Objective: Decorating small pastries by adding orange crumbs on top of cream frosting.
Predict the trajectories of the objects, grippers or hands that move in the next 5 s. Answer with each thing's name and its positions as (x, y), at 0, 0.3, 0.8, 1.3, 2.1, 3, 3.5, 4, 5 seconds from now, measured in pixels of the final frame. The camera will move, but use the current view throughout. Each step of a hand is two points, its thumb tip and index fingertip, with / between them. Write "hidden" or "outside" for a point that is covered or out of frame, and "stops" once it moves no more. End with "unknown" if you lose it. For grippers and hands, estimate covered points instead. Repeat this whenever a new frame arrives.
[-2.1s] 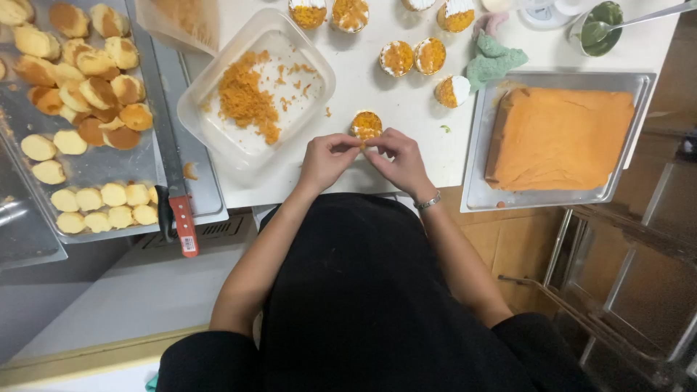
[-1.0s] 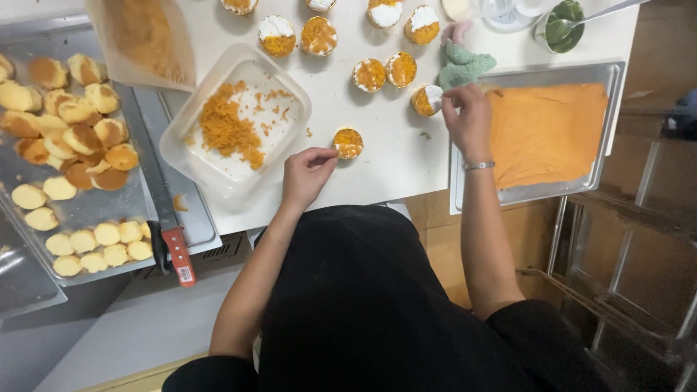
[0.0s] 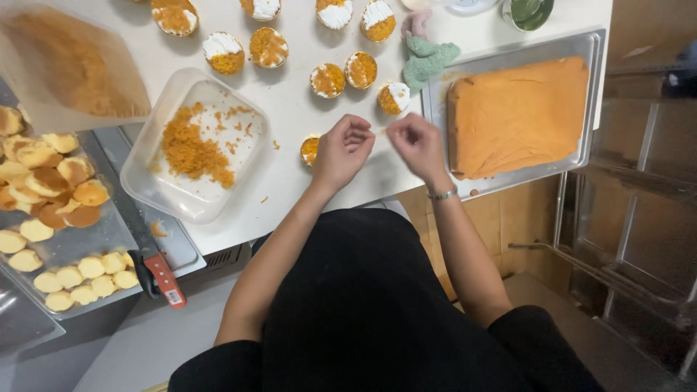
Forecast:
small cupcake topped with orange crumbs: (311, 150) (311, 150) (311, 150) (311, 150) (311, 150) (311, 150) (324, 149) (316, 114) (316, 114)
left hand: (373, 138)/(368, 130) (358, 141)/(353, 133) (340, 149)/(334, 139) (347, 150)/(343, 141) (404, 98)/(403, 79) (298, 185)/(294, 176) (316, 168)/(311, 153) (317, 180)/(317, 167) (201, 168)/(193, 166)
right hand: (390, 131)/(391, 133) (404, 93)/(406, 93) (413, 96)/(412, 93) (413, 94)/(414, 96) (407, 103)/(407, 95) (407, 97)/(407, 95) (428, 123)/(430, 118) (438, 123)/(439, 114) (383, 135)/(369, 140)

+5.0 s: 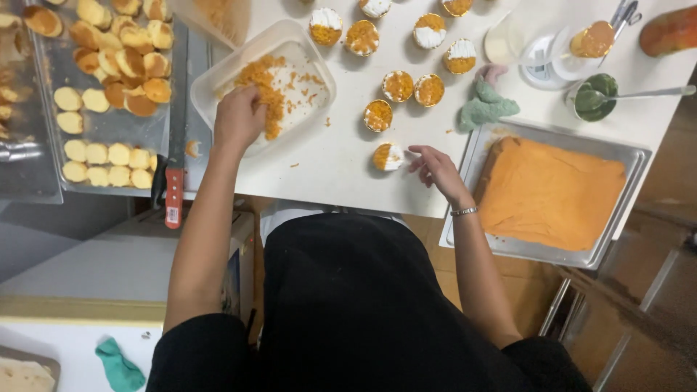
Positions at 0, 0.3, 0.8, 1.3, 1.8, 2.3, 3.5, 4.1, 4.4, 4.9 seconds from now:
left hand: (263, 107)/(258, 103) (252, 104)/(251, 97) (251, 92)/(250, 82) (258, 88)/(258, 87) (257, 88)/(257, 86) (270, 95)/(267, 92) (261, 99)/(259, 94) stops
right hand: (424, 150)/(409, 152) (352, 122)/(352, 118) (264, 85)/(266, 83) (275, 82)/(279, 78) (287, 86)/(289, 87) (272, 96)/(275, 89) (275, 94)/(276, 92) (272, 95)/(276, 88) (283, 87)/(288, 84) (275, 98)/(277, 92)

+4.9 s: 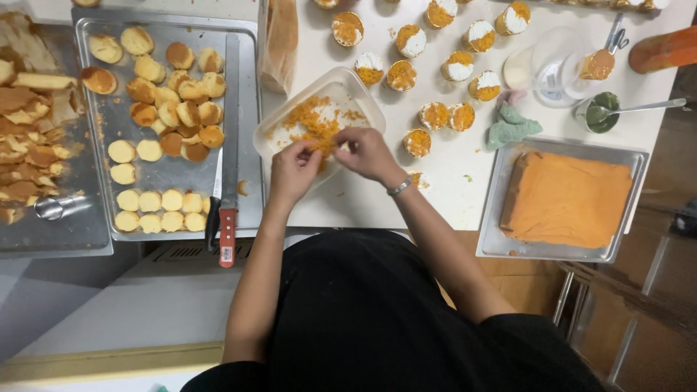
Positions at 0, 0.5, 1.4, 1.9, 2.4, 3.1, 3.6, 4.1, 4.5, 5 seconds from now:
pinch of orange crumbs: hidden hidden hidden (336, 143) (335, 148) (426, 181) (436, 191) (433, 189) stops
left hand: (319, 152)/(315, 144) (324, 156)/(318, 151) (313, 157)/(309, 151) (318, 156)/(313, 148) (318, 150)/(318, 134) (420, 182)/(418, 179) (426, 182)/(424, 183) (419, 183)/(417, 182) (419, 196)/(414, 195) (427, 194)/(425, 190)
right hand: (336, 151)/(336, 145) (330, 155)/(330, 150) (342, 149)/(342, 144) (339, 148)/(338, 145) (337, 150)/(334, 149) (429, 186)/(428, 185) (436, 196)/(433, 194) stops

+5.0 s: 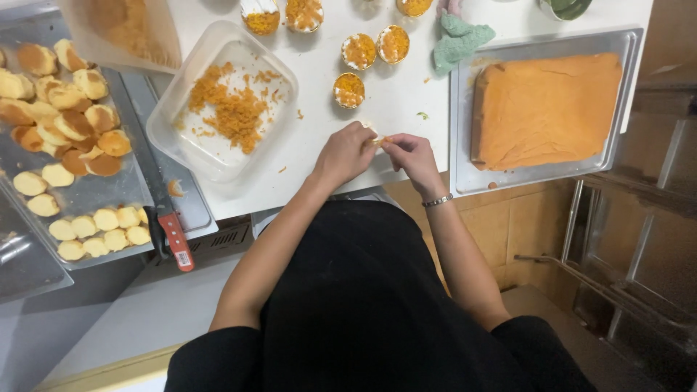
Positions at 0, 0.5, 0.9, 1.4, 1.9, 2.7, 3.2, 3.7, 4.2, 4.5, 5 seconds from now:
left hand: (375, 145)/(373, 141) (368, 152)/(365, 150) (377, 153)/(375, 149) (370, 155)/(368, 151) (373, 151)/(369, 147) (364, 156)/(361, 138) (363, 150)/(365, 142) (352, 149)/(355, 141) (324, 154)/(327, 148) (318, 160)/(321, 153) (257, 118)/(256, 114)
right hand: (384, 144)/(383, 145) (383, 146)/(381, 145) (383, 148)/(378, 149) (387, 147)/(382, 144) (380, 145)/(384, 143) (378, 152)/(381, 140) (377, 154)/(376, 147) (376, 162)/(370, 155) (369, 147)/(371, 143) (374, 145)/(374, 140) (380, 140)/(379, 137)

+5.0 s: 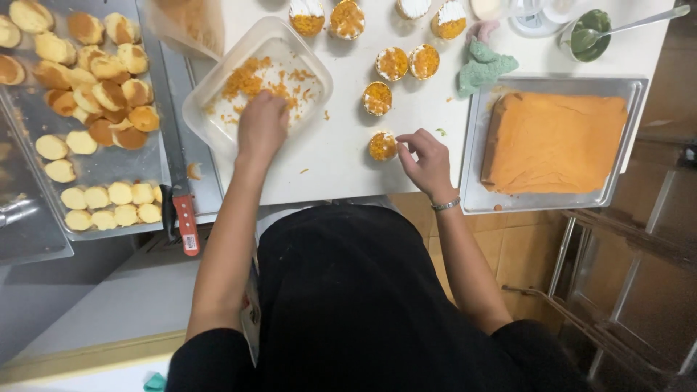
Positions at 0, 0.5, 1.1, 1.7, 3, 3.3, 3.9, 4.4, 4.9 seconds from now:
left hand: (284, 111)/(283, 108) (334, 116)/(337, 113) (379, 147)/(378, 146) (382, 148)/(380, 146) (360, 142)/(359, 142) (361, 142)/(360, 142) (364, 146)/(361, 146) (366, 148)/(364, 148) (370, 150)/(369, 149)
right hand: (399, 145)/(398, 142) (386, 136)/(385, 131) (394, 146)/(393, 143) (400, 147)/(398, 146) (403, 150)/(406, 146) (398, 161)/(393, 157) (398, 166)/(389, 156) (408, 154)/(402, 141) (375, 154)/(375, 147)

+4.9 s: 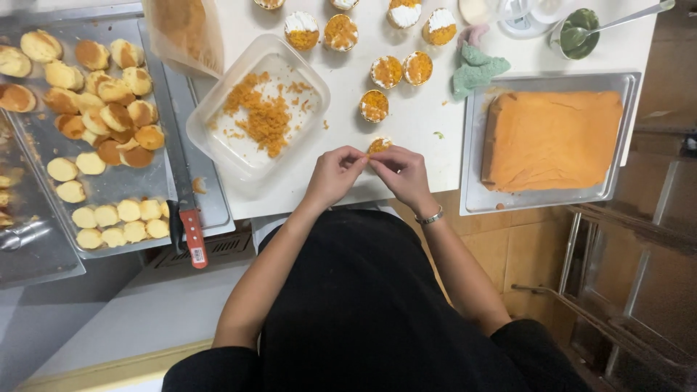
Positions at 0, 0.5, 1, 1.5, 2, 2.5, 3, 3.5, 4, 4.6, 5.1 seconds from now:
left hand: (366, 159)/(365, 158) (357, 157)/(352, 157) (326, 126)/(324, 125) (272, 119)/(263, 115) (262, 103)/(256, 100) (264, 103)/(261, 102) (273, 102)/(270, 100) (274, 106)/(271, 104) (275, 111)/(271, 109) stops
right hand: (372, 163)/(371, 156) (363, 157)/(365, 156) (442, 66)/(442, 67) (297, 91)/(297, 88) (272, 93)/(270, 88) (285, 85)/(286, 85) (301, 81)/(300, 80) (300, 82)/(299, 82) (298, 90)/(301, 89) (300, 96)/(297, 96) (298, 95)/(296, 93)

